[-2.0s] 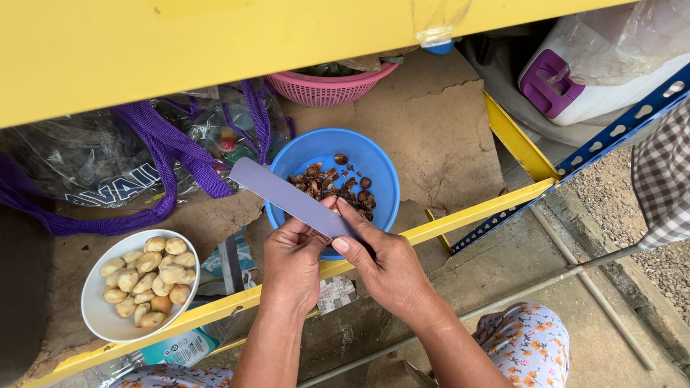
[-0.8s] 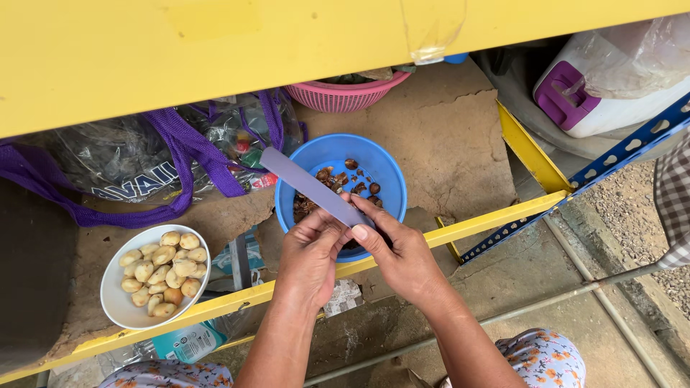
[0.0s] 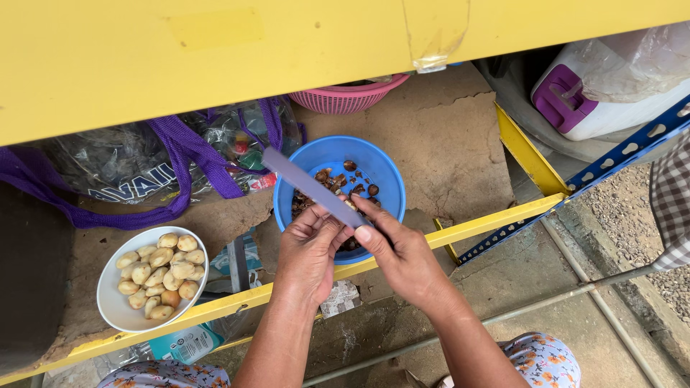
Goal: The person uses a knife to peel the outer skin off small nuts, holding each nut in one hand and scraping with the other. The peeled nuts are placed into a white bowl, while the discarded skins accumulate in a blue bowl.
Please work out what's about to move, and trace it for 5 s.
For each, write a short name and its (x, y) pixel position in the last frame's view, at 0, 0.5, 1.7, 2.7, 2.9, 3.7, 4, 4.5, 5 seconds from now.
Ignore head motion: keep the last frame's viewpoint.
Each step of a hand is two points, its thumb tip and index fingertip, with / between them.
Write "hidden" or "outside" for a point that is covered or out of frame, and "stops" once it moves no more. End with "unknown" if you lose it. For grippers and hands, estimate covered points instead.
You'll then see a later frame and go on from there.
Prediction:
purple knife: (340, 209) (362, 195) (347, 205) (352, 202) (344, 207) (346, 206) (337, 210) (364, 192) (336, 211)
right hand: (358, 229)/(357, 196) (380, 215)/(367, 204) (366, 226)/(361, 201) (372, 225)/(364, 199) (364, 230)/(362, 199) (359, 227)/(359, 194) (355, 234)/(358, 197) (382, 213)/(369, 196) (354, 235)/(357, 200)

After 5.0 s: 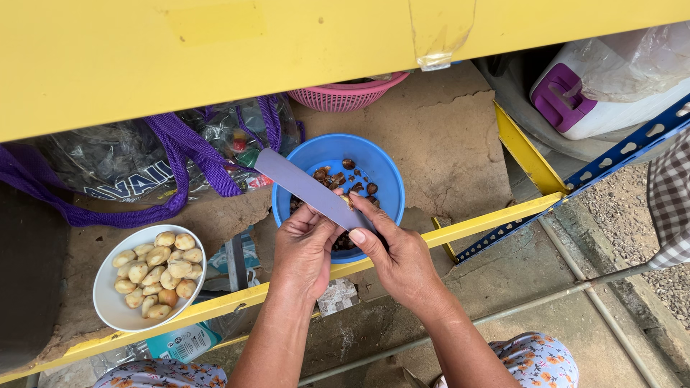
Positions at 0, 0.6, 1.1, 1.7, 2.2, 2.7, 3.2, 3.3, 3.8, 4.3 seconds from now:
purple knife: (335, 209) (341, 205) (335, 202) (340, 205) (347, 204) (361, 195) (345, 205) (359, 199) (340, 209) (368, 189)
right hand: (354, 234)/(356, 199) (357, 225)/(357, 191) (349, 227)/(353, 193) (358, 227)/(357, 197) (365, 226)/(360, 198) (378, 213)/(364, 199) (361, 226)/(354, 205) (370, 216)/(358, 203) (358, 230)/(355, 199) (385, 199)/(375, 224)

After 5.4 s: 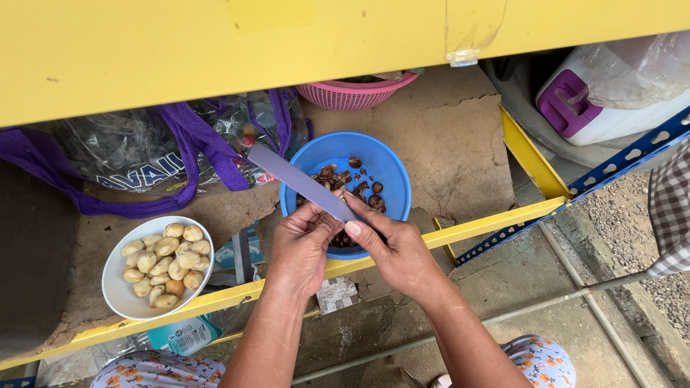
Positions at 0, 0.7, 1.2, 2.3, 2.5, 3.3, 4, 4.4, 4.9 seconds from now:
purple knife: (330, 203) (350, 199) (385, 196) (444, 188) (440, 191) (431, 200) (433, 201) (433, 185) (395, 193)
small pale nut: (342, 198) (238, 225) hidden hidden hidden hidden hidden hidden hidden
small nut with brown skin: hidden hidden hidden hidden hidden hidden hidden (369, 190) (376, 203)
left hand: (338, 214)/(339, 197) (242, 234)/(246, 210) (183, 240)/(172, 224) (363, 181)/(364, 180) (344, 192)/(347, 184) (360, 209)/(365, 199) (360, 211)/(360, 196) (371, 196)/(380, 181) (376, 205)/(374, 190)
right hand: (351, 229)/(348, 200) (360, 216)/(358, 202) (379, 221)/(373, 209) (421, 210)/(409, 207) (419, 213)/(406, 211) (413, 216)/(408, 222) (421, 209)/(420, 229) (458, 188)/(432, 233) (418, 202)/(397, 239)

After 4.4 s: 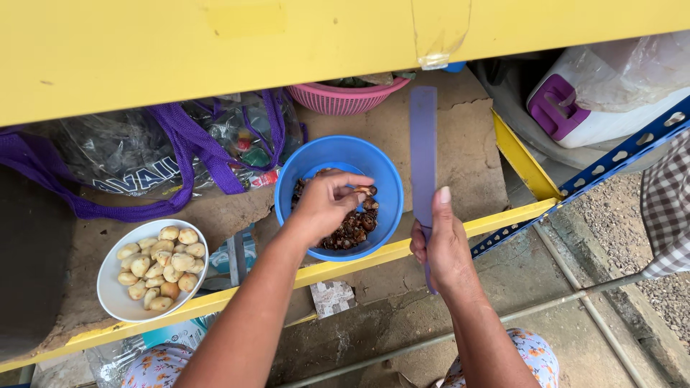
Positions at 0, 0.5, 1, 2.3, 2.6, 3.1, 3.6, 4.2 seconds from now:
purple knife: (424, 188) (386, 195) (361, 207) (347, 204) (354, 188) (371, 192) (355, 196) (364, 192)
small nut with brown skin: (362, 193) (368, 205) (368, 207) hidden hidden (333, 202) (346, 204) (354, 207)
left hand: (365, 198)/(373, 184) (367, 207)/(366, 192) (366, 216)/(364, 201) (354, 212)/(353, 200) (352, 214)/(347, 203) (333, 208)/(328, 187) (346, 212)/(343, 191) (353, 214)/(351, 198)
right hand: (448, 191)/(423, 235) (407, 203)/(388, 240) (376, 231)/(376, 199) (357, 225)/(364, 197) (368, 205)/(358, 222) (390, 190)/(373, 230) (377, 208)/(351, 220) (379, 203)/(374, 234)

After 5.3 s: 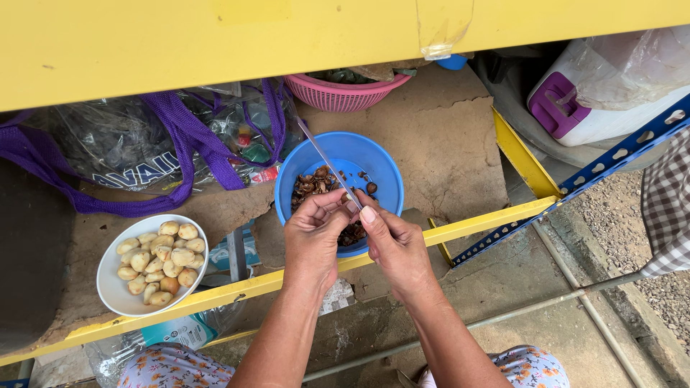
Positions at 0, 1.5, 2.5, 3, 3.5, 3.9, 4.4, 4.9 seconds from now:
purple knife: (353, 196) (379, 188) (363, 192) (350, 198) (375, 184) (348, 199) (369, 190) (354, 200)
right hand: (365, 212)/(356, 198) (399, 198)/(381, 230) (379, 212)/(372, 193) (363, 217)/(360, 193) (390, 198)/(385, 226) (362, 220)/(361, 193) (386, 206)/(374, 227) (370, 218)/(364, 194)

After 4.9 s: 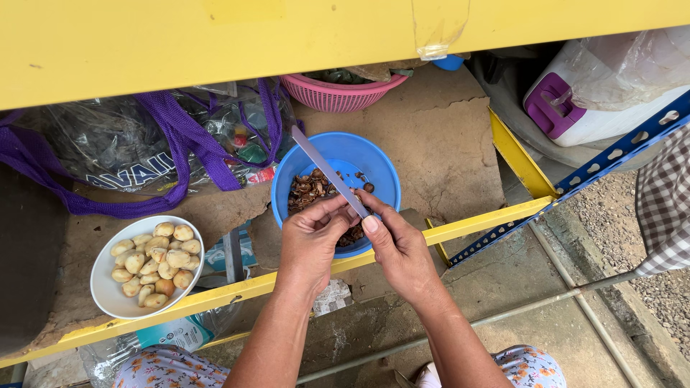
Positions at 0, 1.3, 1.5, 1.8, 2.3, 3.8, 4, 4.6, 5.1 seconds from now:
purple knife: (351, 200) (377, 185) (377, 189) (344, 199) (340, 183) (344, 183) (335, 185) (320, 191) (329, 185)
small nut with brown skin: (357, 200) (361, 203) (356, 202) (351, 197) (333, 197) (322, 196) stops
left hand: (352, 212)/(352, 194) (361, 215)/(360, 193) (357, 210)/(358, 187) (348, 210)/(349, 188) (335, 205)/(334, 184) (320, 202)/(319, 182) (322, 200)/(318, 179) (325, 201)/(323, 186) (328, 205)/(324, 189)
right hand: (367, 219)/(361, 194) (391, 203)/(370, 204) (394, 201)/(380, 227) (361, 221)/(359, 194) (358, 198)/(343, 209) (359, 193)/(354, 228) (351, 204)/(339, 193) (337, 213)/(339, 187) (346, 201)/(332, 196)

